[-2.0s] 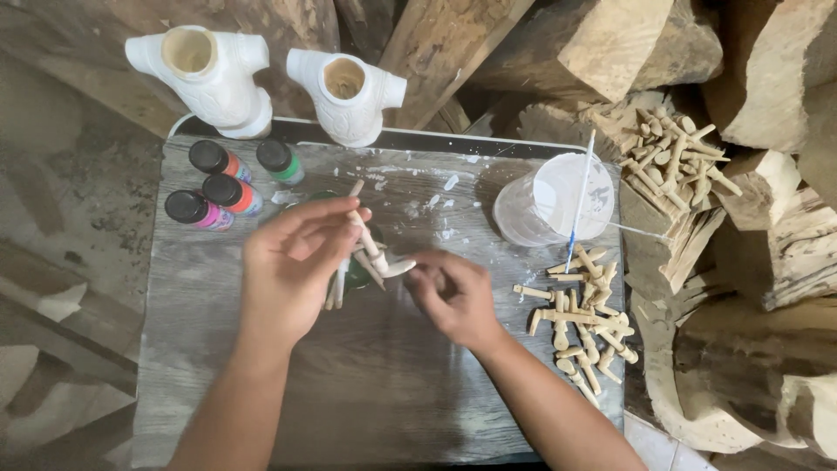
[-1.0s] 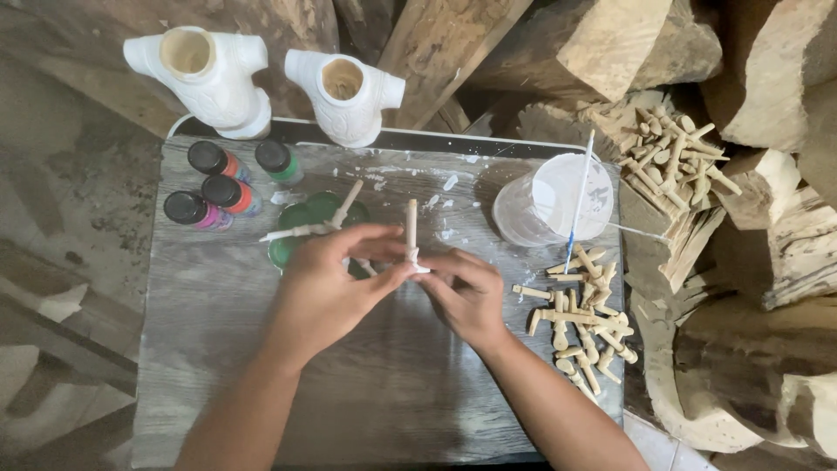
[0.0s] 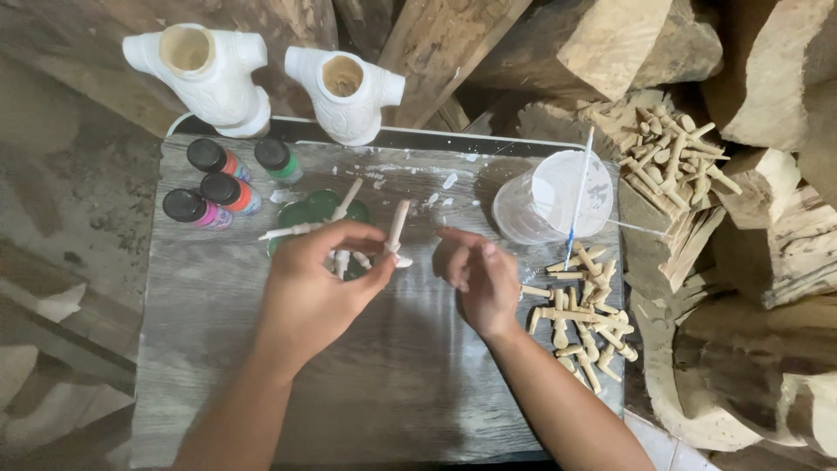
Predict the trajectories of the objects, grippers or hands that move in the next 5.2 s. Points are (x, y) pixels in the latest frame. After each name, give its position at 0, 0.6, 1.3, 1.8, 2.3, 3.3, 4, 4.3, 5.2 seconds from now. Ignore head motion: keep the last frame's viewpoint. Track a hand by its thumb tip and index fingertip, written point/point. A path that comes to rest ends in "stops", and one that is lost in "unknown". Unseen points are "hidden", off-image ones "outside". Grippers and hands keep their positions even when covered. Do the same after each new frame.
thin blue and white paintbrush: (579, 198) (579, 198) (579, 196) (647, 221) (588, 212) (623, 201) (639, 240) (534, 254) (538, 266)
left hand: (397, 262)/(389, 238) (393, 251)/(387, 230) (386, 248)/(383, 227) (383, 247)/(380, 228) (392, 254)/(386, 234) (387, 254)/(387, 233) (389, 256)/(389, 236) (403, 261)/(402, 243) (399, 261)/(400, 245)
right hand: (488, 246)/(442, 232) (449, 286)/(419, 271) (574, 257)/(558, 231) (681, 262)/(669, 233) (597, 205)/(586, 196) (658, 221)/(647, 207) (730, 301)/(698, 271) (638, 293)/(606, 277) (620, 297)/(590, 283)

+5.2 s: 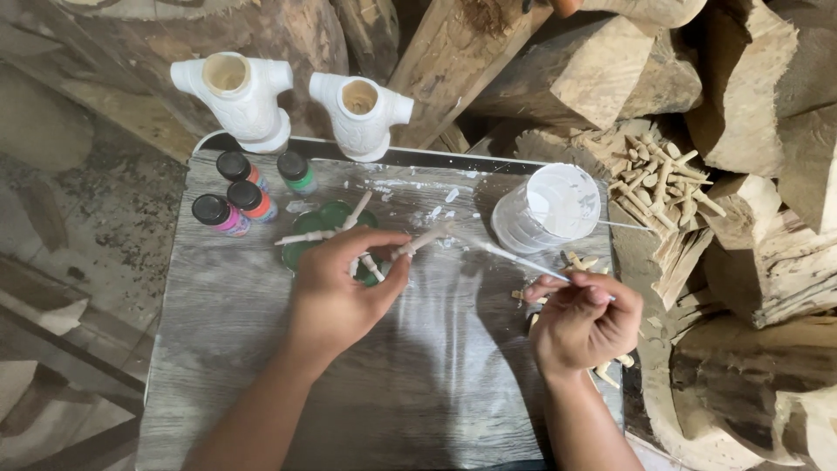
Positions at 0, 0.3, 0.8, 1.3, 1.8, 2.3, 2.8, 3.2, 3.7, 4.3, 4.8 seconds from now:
thin blue and white paintbrush: (534, 266) (533, 267) (539, 258) (533, 270) (540, 259) (527, 273) (544, 268) (536, 277) (542, 265) (534, 282) (517, 301)
right hand: (609, 295)/(582, 284) (611, 300)/(581, 287) (618, 295)/(590, 284) (610, 305)/(580, 291) (619, 297)/(588, 284) (601, 310)/(574, 300) (624, 312)/(593, 297) (615, 317)/(588, 304) (618, 307)/(593, 295) (599, 324)/(586, 306) (580, 342)/(559, 327)

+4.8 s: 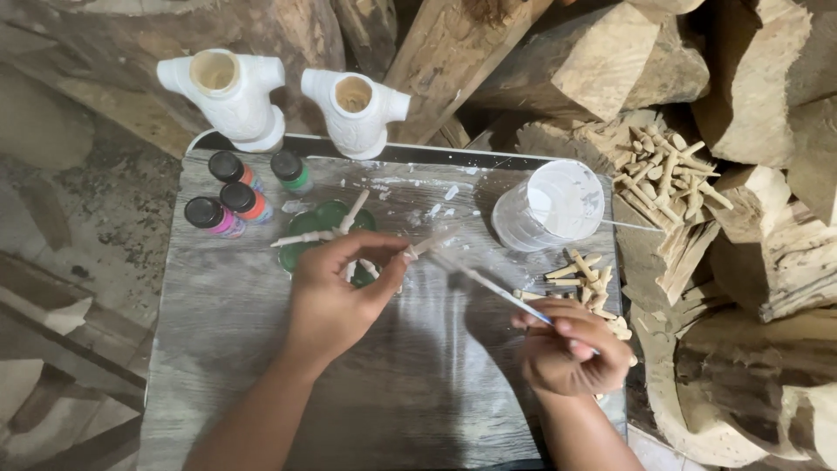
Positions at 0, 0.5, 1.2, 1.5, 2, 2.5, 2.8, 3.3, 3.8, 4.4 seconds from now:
thin blue and white paintbrush: (517, 302) (529, 285) (534, 283) (538, 283) (516, 302) (532, 282) (533, 287) (564, 263) (602, 235) (595, 226)
left hand: (403, 259)/(407, 248) (406, 259)/(406, 250) (409, 264)/(402, 255) (411, 263)/(403, 258) (416, 259)/(409, 272) (410, 255)/(406, 275) (419, 260)/(413, 277) (405, 250)/(407, 271) (406, 250)/(410, 229) (400, 249)/(415, 236)
right hand: (582, 345)/(560, 329) (594, 334)/(584, 316) (600, 328)/(589, 312) (600, 329)/(591, 312) (577, 356)/(560, 331) (588, 330)/(588, 313) (592, 337)/(585, 317) (662, 310)/(646, 297) (635, 246)/(625, 239) (617, 225)/(605, 222)

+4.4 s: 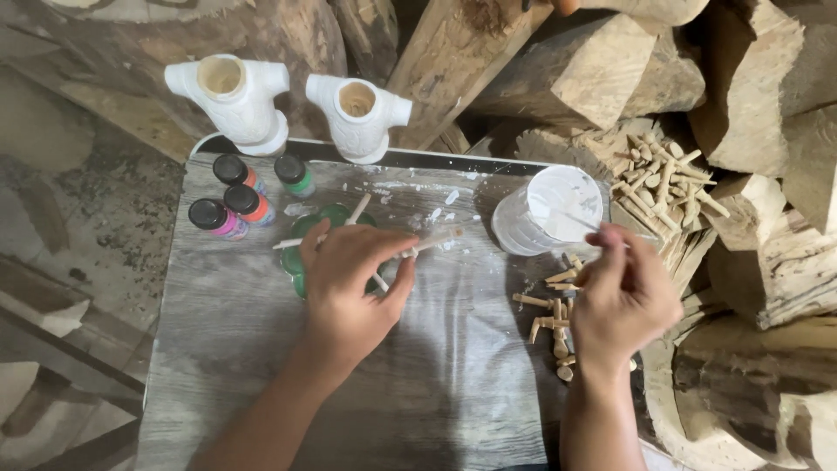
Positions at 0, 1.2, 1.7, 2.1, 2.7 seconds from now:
thin blue and white paintbrush: (595, 230) (555, 265) (552, 258) (548, 265) (553, 267)
left hand: (404, 252)/(419, 238) (412, 249)/(424, 265) stops
right hand: (617, 230)/(605, 227) (641, 285)/(618, 280) (639, 283)/(618, 278) (631, 293)/(615, 283) (641, 288)/(623, 285)

